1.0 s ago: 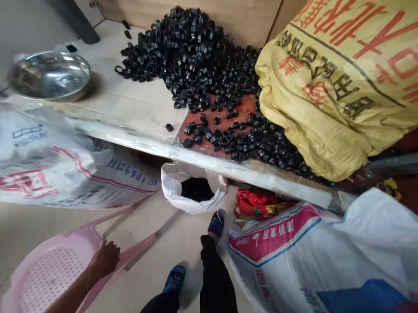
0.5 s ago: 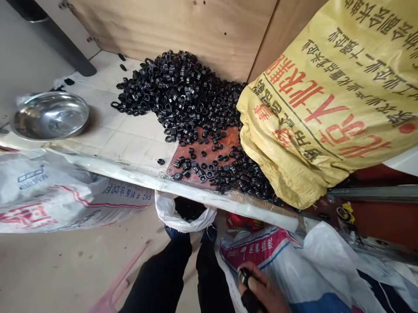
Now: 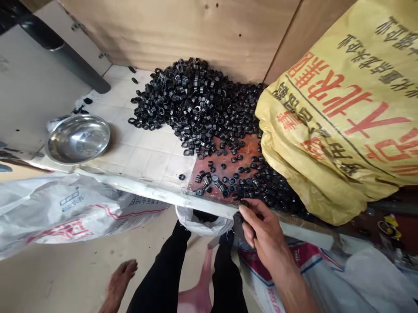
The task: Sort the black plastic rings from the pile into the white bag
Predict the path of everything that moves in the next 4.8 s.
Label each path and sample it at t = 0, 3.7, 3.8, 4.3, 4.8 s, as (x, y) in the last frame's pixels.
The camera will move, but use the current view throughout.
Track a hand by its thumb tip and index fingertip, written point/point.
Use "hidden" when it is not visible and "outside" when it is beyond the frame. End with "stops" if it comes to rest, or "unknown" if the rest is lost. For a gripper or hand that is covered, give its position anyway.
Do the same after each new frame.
right hand: (242, 206)/(242, 205) (242, 152)/(244, 150) (241, 153)/(244, 151) (220, 204)/(221, 195) (210, 197)/(211, 184)

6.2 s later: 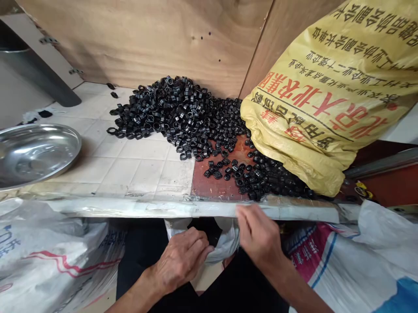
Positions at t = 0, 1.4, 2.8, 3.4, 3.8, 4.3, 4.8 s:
handful of black plastic rings: hidden hidden (213, 189) (219, 196) (211, 230) hidden hidden
handful of black plastic rings: hidden hidden (264, 197) (251, 202) (226, 234) hidden hidden
left hand: (206, 245)/(209, 244) (218, 179)/(221, 177) (223, 186)/(218, 189) (224, 198)/(228, 192) (210, 233)/(213, 225) (206, 234)/(208, 234) (234, 194)/(217, 165)
right hand: (239, 215)/(233, 210) (232, 156)/(235, 157) (257, 193)/(257, 190) (246, 197)/(245, 197) (221, 233)/(220, 231) (244, 234)/(240, 225) (247, 188)/(260, 168)

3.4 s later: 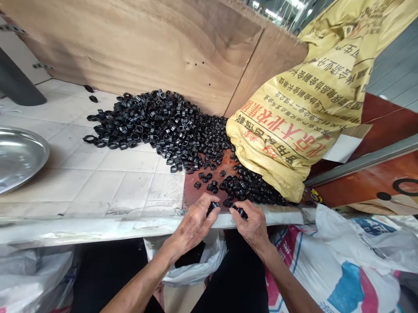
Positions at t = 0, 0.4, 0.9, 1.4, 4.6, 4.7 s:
handful of black plastic rings: (212, 208) (201, 245) hidden hidden hidden hidden
handful of black plastic rings: (240, 211) (216, 246) hidden hidden hidden hidden
pile of black plastic rings: (165, 128) (165, 128) (165, 128) (165, 128) (197, 144) (196, 144)
left hand: (217, 209)/(220, 203) (200, 248)/(202, 238) (197, 250)/(198, 249) (222, 205)/(208, 178) unknown
right hand: (235, 207)/(234, 207) (211, 246)/(210, 245) (234, 243)/(231, 235) (233, 199)/(244, 180) (228, 168)/(227, 166) (224, 180)/(224, 177)

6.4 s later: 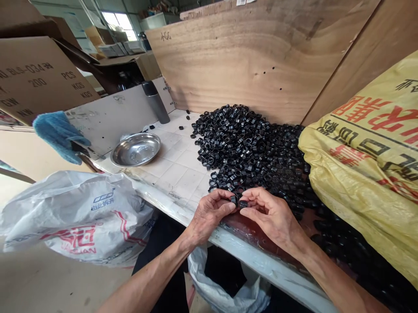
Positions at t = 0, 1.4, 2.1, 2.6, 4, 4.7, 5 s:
black plastic ring: (235, 202) (238, 203) (238, 204) (237, 206) (237, 205) (235, 211) (235, 230)
left hand: (237, 204)/(234, 198) (238, 207)/(238, 199) (238, 209)/(237, 201) (239, 209)/(238, 201) (238, 209)/(237, 202) (233, 218)/(237, 208) (233, 239)/(243, 231)
right hand: (244, 207)/(241, 197) (242, 205)/(239, 203) (242, 205)/(239, 193) (242, 206)/(246, 219) (244, 205)/(244, 212) (237, 211)/(238, 216) (246, 206)/(258, 223)

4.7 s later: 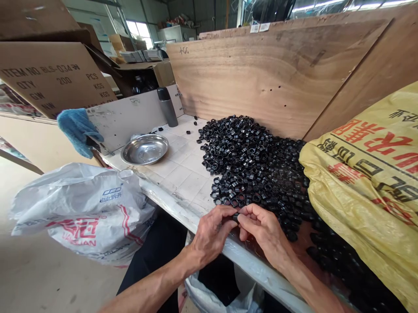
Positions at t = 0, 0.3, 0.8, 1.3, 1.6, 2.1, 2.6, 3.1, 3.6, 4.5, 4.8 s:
black plastic ring: (236, 217) (234, 235) (238, 239) stops
left hand: (233, 223)/(238, 213) (232, 243)/(242, 235) (235, 213)/(238, 207) (233, 216)/(238, 216) (240, 212)/(238, 201) (241, 213)/(239, 202) (240, 214)/(238, 204) (241, 217)/(238, 207) (242, 215)/(237, 205) stops
right hand: (238, 216)/(238, 221) (247, 212)/(257, 230) (249, 214)/(248, 213) (246, 216)/(246, 219) (248, 211)/(246, 207) (244, 210)/(241, 204) (243, 214)/(241, 210) (242, 212)/(242, 218) (246, 211)/(240, 210) (243, 215)/(248, 226) (242, 216)/(246, 223)

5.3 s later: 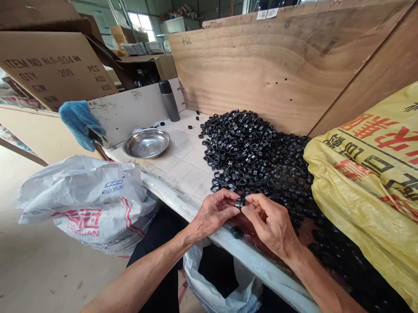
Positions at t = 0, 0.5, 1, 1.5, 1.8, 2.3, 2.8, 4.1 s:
black plastic ring: (240, 203) (240, 203) (232, 228) stops
black plastic ring: hidden hidden hidden (231, 196) (235, 200) stops
left hand: (242, 210)/(239, 199) (239, 210)/(240, 200) (233, 216)/(231, 223) (230, 203)/(234, 201) (233, 205)/(236, 206) (243, 207)/(240, 198) (243, 208)/(241, 200) (240, 205)/(237, 197)
right hand: (245, 206)/(246, 212) (242, 207)/(244, 215) (270, 229)/(273, 228) (254, 212)/(251, 218) (250, 208)/(250, 209) (246, 206)/(244, 203) (243, 206)/(246, 197) (243, 210)/(250, 222)

